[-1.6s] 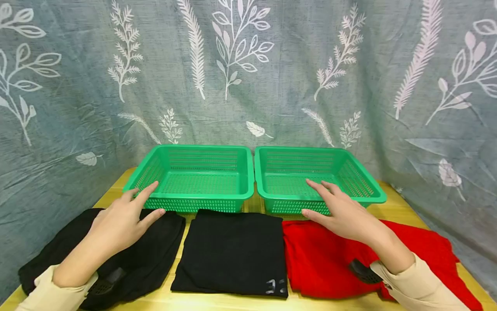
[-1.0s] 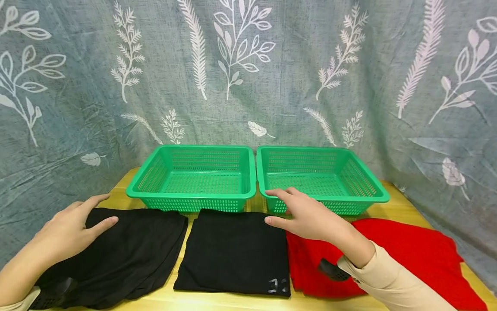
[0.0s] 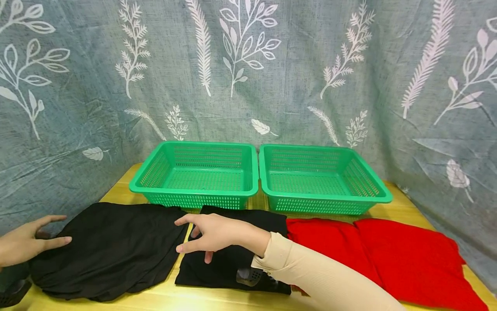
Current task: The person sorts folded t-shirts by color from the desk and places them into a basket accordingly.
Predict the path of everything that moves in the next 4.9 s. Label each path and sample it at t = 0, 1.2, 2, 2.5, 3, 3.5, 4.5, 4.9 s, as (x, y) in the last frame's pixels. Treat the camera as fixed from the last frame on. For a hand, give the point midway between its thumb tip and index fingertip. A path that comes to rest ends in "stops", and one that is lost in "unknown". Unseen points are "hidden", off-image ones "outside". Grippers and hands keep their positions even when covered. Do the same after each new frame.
plain black folded t-shirt: (110, 250) (110, 254) (107, 257) (103, 251) (108, 233) (125, 205) (204, 151) (207, 155)
left hand: (82, 224) (103, 229) (102, 234) (95, 224) (99, 202) (113, 174) (185, 133) (190, 142)
right hand: (185, 234) (155, 239) (151, 246) (151, 238) (163, 215) (183, 186) (240, 135) (240, 143)

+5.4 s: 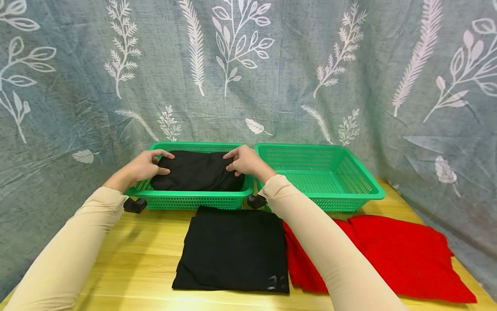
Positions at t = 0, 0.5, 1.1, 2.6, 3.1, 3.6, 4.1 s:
plain black folded t-shirt: (199, 171) (199, 176) (209, 177) stops
black folded t-shirt with logo: (233, 251) (233, 251) (233, 251) (235, 250) (226, 257) (218, 260) (218, 261)
left hand: (181, 166) (182, 173) (185, 177) (209, 244) (201, 250) (191, 250) (189, 248)
right hand: (232, 164) (233, 168) (241, 169) (266, 239) (261, 249) (260, 253) (265, 254)

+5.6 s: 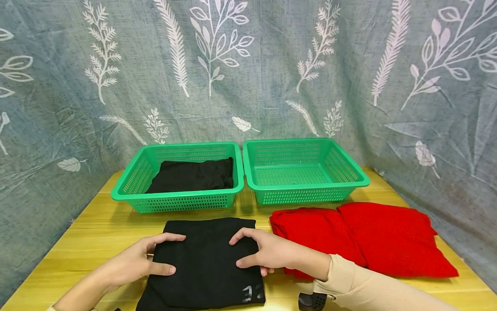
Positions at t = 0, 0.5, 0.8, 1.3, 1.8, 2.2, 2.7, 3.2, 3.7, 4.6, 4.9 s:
black folded t-shirt with logo: (205, 263) (202, 262) (204, 254) (205, 244) (204, 224) (203, 210) (200, 194) (194, 177) (189, 167) (185, 170) (190, 175)
left hand: (190, 249) (187, 247) (180, 241) (177, 232) (176, 213) (174, 200) (173, 185) (171, 169) (171, 160) (165, 167) (159, 168)
right hand: (240, 252) (239, 249) (241, 241) (243, 228) (245, 209) (245, 195) (240, 180) (231, 165) (223, 156) (219, 161) (229, 160)

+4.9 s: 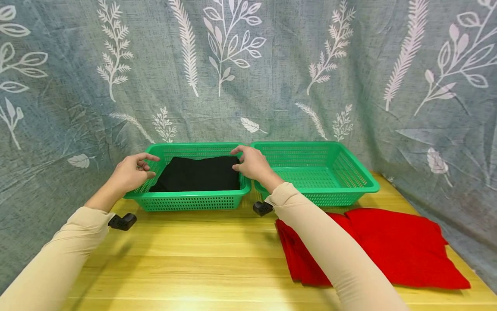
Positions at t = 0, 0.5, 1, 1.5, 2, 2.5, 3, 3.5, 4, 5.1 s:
red folded t-shirt: (323, 249) (323, 249) (323, 249) (323, 249) (323, 249) (323, 249) (323, 249) (323, 249) (314, 250) (267, 255)
left hand: (168, 167) (174, 170) (185, 175) (199, 181) (230, 199) (259, 221) (286, 240) (302, 253) (292, 256) (241, 244)
right hand: (237, 161) (244, 164) (253, 170) (270, 175) (292, 189) (319, 213) (343, 230) (344, 244) (333, 248) (300, 243)

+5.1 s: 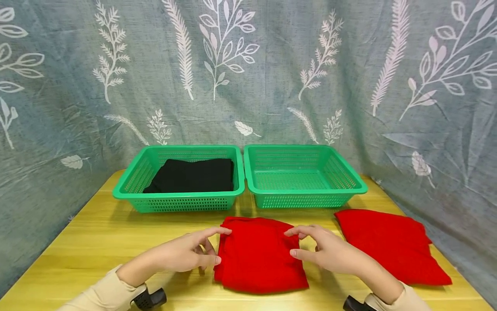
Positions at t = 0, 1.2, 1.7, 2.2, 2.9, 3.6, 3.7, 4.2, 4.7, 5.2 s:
red folded t-shirt: (259, 255) (259, 258) (259, 259) (263, 256) (274, 234) (292, 198) (292, 194) (297, 179) (300, 173) (302, 171)
left hand: (234, 243) (243, 245) (245, 248) (248, 243) (257, 222) (273, 190) (275, 185) (281, 172) (284, 166) (287, 165)
right hand: (291, 242) (283, 251) (282, 252) (285, 245) (298, 225) (316, 192) (317, 187) (320, 174) (319, 168) (320, 164)

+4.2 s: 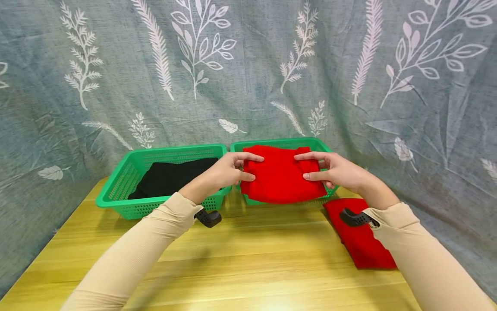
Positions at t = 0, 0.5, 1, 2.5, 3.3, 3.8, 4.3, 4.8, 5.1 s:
red folded t-shirt: (281, 175) (284, 168) (286, 165) (278, 175) stops
left hand: (265, 169) (269, 162) (271, 160) (268, 165) (284, 168) (304, 185) (323, 215) (319, 227) (315, 228)
right hand: (303, 167) (304, 161) (304, 157) (307, 161) (319, 163) (332, 163) (357, 175) (377, 209) (372, 219)

